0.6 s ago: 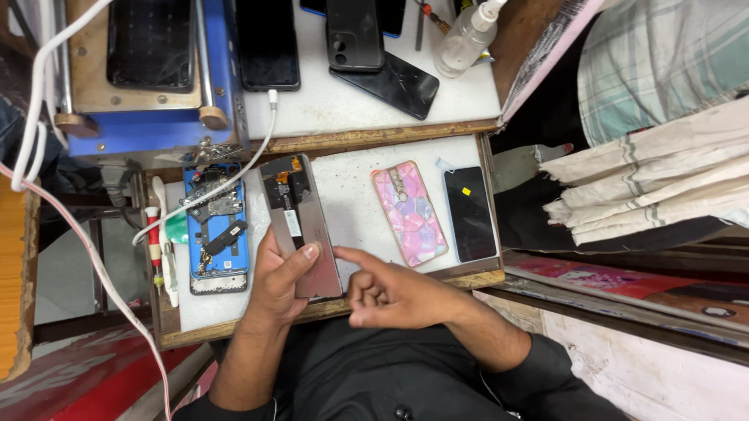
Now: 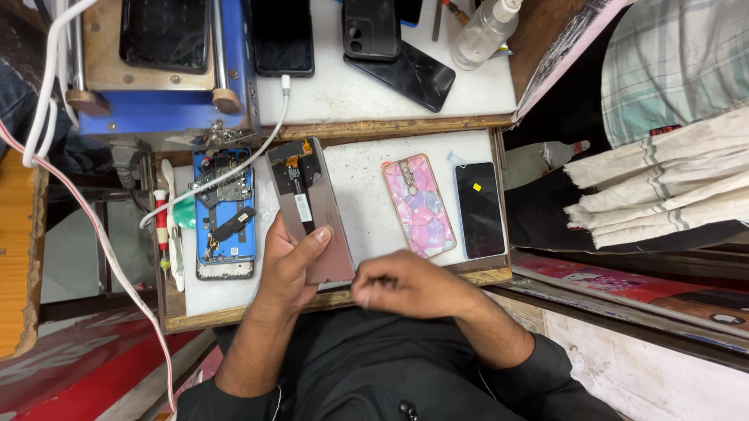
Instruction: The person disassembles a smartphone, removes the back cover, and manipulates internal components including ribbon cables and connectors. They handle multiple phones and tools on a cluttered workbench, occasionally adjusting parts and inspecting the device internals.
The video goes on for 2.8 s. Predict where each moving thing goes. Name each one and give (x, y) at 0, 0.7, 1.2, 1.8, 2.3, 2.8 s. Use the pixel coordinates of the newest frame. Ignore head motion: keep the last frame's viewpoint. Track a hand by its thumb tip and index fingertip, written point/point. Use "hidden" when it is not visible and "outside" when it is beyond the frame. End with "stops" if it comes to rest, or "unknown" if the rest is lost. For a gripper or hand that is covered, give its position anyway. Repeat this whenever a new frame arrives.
phone display panel with ribbon cable: (311, 210) (313, 200) (315, 210) (347, 254) (358, 250) (353, 261)
left hand: (322, 232)/(320, 201) (332, 217)/(324, 200) (331, 238)/(329, 212) (347, 278)/(362, 242) (359, 276)/(364, 257) (342, 281)/(335, 272)
right hand: (361, 297)/(362, 300) (377, 247)/(368, 251) (375, 256)/(366, 258) (390, 246)/(384, 183) (411, 214)/(393, 199) (392, 246)/(390, 229)

